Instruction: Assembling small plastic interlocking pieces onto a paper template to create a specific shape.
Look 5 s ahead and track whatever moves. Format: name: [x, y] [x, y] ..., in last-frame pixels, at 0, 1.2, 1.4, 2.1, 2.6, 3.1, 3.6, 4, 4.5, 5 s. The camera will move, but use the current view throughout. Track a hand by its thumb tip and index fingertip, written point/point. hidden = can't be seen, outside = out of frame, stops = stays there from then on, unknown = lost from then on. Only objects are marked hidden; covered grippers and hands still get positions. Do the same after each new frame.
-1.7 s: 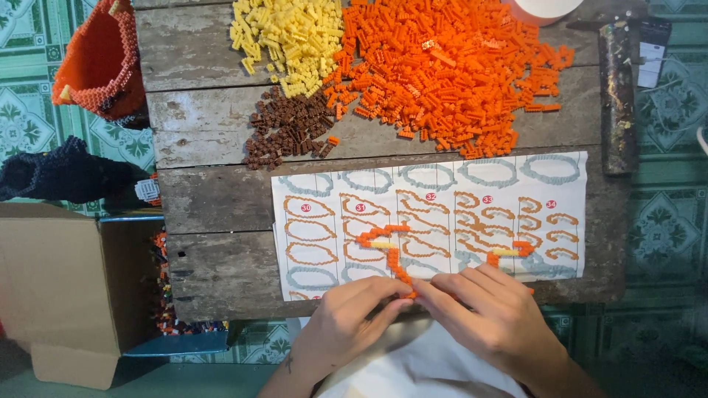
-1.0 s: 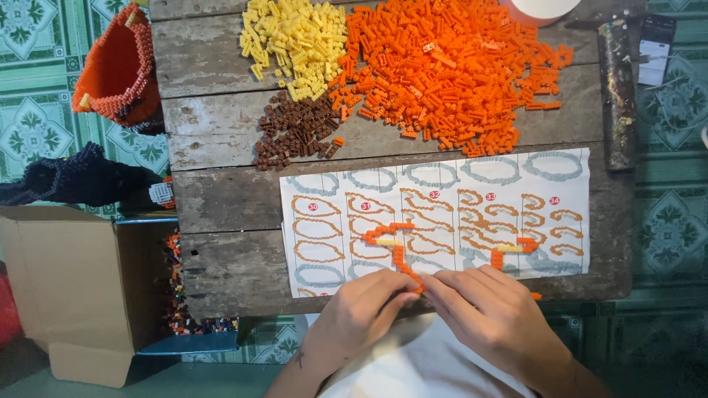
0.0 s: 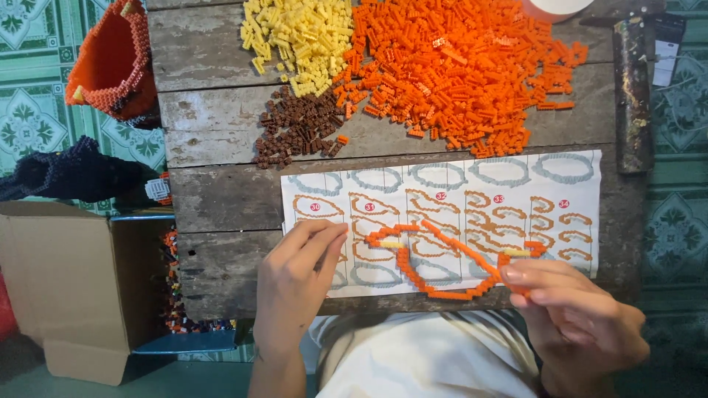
curved orange and yellow brick assembly: [445, 294] [417, 299] [406, 296] [417, 300] [417, 300] [419, 301] [421, 302] [419, 297] stops
straight orange brick strip: [470, 254] [480, 211] [480, 211] [480, 211] [480, 211] [480, 211] [480, 210] [480, 217] [459, 246] [439, 192]
left hand: [343, 241]/[344, 227] [361, 234]/[359, 221] [369, 233]/[362, 218] [374, 233]/[363, 216] [372, 230]/[371, 216] [338, 228]/[344, 207] [346, 224]/[340, 209] [381, 255]/[377, 237] [437, 257]/[436, 229] [436, 207]/[438, 191]
right hand: [517, 293]/[540, 295] [437, 305]/[434, 285] [418, 321]/[413, 302] [411, 273]/[403, 230] [406, 269]/[401, 225] [415, 261]/[408, 225] [503, 235]/[504, 209] [511, 230]/[510, 220] [472, 260]/[483, 247] [460, 192]/[454, 184]

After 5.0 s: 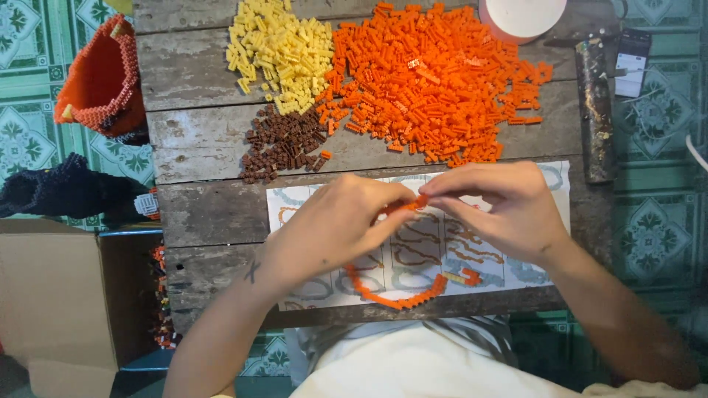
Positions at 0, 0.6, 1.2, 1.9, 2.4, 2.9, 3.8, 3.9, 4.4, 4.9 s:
straight orange brick strip: [416, 203] [401, 185] [400, 205] [407, 203] [392, 199] [405, 214] [404, 183] [405, 178] [411, 174] [413, 172]
left hand: [413, 217]/[416, 202] [390, 196]/[402, 172] [410, 209]/[418, 201] [407, 209]/[419, 200] [410, 204]/[412, 194] [422, 214]/[425, 208] [404, 184]/[415, 173] [401, 186]/[414, 168] [396, 174]/[415, 159] [400, 176]/[410, 157]
right hand: [436, 203]/[430, 195] [423, 194]/[414, 181] [431, 186]/[433, 178] [427, 200]/[419, 192] [420, 192]/[416, 183] [430, 174]/[424, 168] [434, 177]/[418, 171] [432, 174]/[420, 162] [433, 162]/[426, 145] [426, 177]/[431, 163]

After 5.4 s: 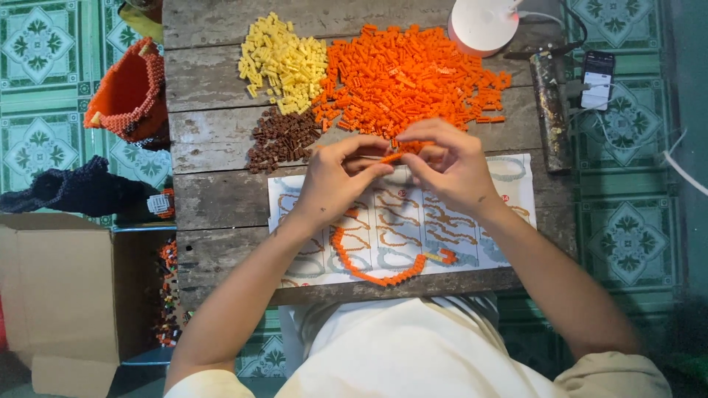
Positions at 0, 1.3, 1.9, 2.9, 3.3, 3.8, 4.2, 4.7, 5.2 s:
curved orange and yellow brick assembly: [382, 282] [382, 282] [382, 282] [382, 282] [382, 282] [382, 282] [384, 280] [347, 264] [344, 262]
small orange brick: hidden hidden hidden hidden [398, 156] [406, 160] [422, 186] [438, 212] [445, 207]
left hand: [389, 167]/[390, 141] [384, 164]/[389, 153] [385, 164]/[385, 156] [389, 168]/[394, 164] [387, 169]/[391, 160] [370, 170]/[372, 160] [352, 256]/[346, 230] [317, 244]/[316, 225] [314, 241]/[312, 224]
right hand: [405, 156]/[399, 137] [399, 162]/[391, 153] [397, 167]/[389, 161] [395, 159]/[391, 162] [407, 157]/[409, 149] [414, 163]/[407, 161] [442, 210]/[444, 205] [447, 221]/[445, 211] [455, 216]/[453, 210]

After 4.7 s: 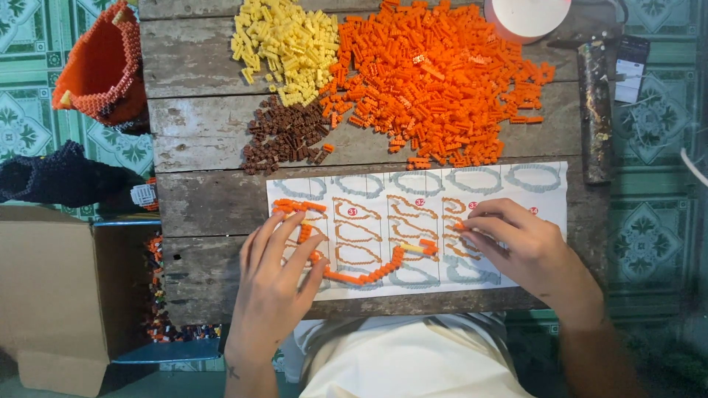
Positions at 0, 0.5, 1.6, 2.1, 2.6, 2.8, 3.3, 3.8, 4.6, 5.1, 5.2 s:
curved orange and yellow brick assembly: [354, 280] [351, 278] [339, 263] [334, 261] [333, 260] [333, 260] [333, 261] [336, 270] [371, 293] [362, 285] [365, 284]
small orange brick: [459, 227] [469, 222] [449, 223] [427, 252] [416, 264] [416, 264] [415, 261] [415, 258] hidden hidden hidden
left hand: [321, 261]/[321, 239] [318, 257]/[317, 239] [393, 280]/[410, 271] [399, 280]/[404, 272] [401, 278]/[405, 271] [400, 277]/[405, 271] [401, 275]/[403, 273] [402, 275]/[408, 268] [390, 172]/[395, 186] [383, 169]/[386, 179] [369, 185]/[365, 198]
right hand: [469, 238]/[468, 226] [478, 233]/[478, 228] [471, 245]/[454, 229] [440, 271]/[434, 260] [426, 273]/[424, 265] [425, 274]/[425, 265] [423, 279]/[427, 269] [418, 276]/[421, 267] [432, 255]/[438, 248] [430, 243]/[434, 241] [430, 241]/[432, 238]

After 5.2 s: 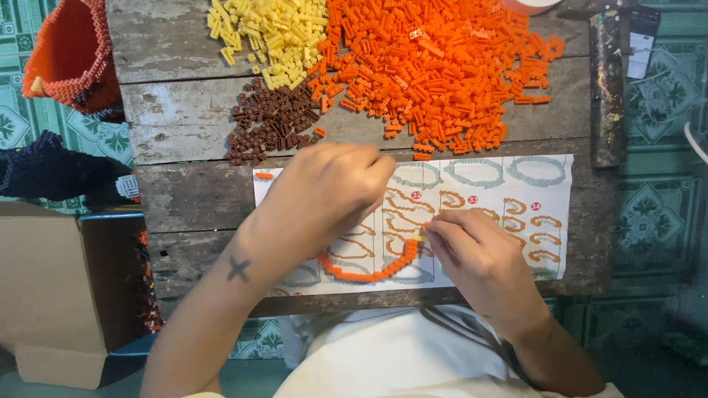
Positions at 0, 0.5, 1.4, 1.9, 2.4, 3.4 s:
curved orange and yellow brick assembly: [363, 277] [377, 274] [337, 264] [335, 270] [335, 270] [356, 283]
left hand: [365, 175]/[360, 189] [375, 234]/[386, 234] [383, 231]/[387, 223] [383, 228]/[387, 222] [384, 231]/[387, 223] [305, 177]/[315, 171]
right hand: [430, 232]/[432, 229] [424, 234]/[420, 233] [399, 235]/[398, 230] [400, 237]/[398, 229] [398, 239]/[398, 228] [428, 239]/[427, 236]

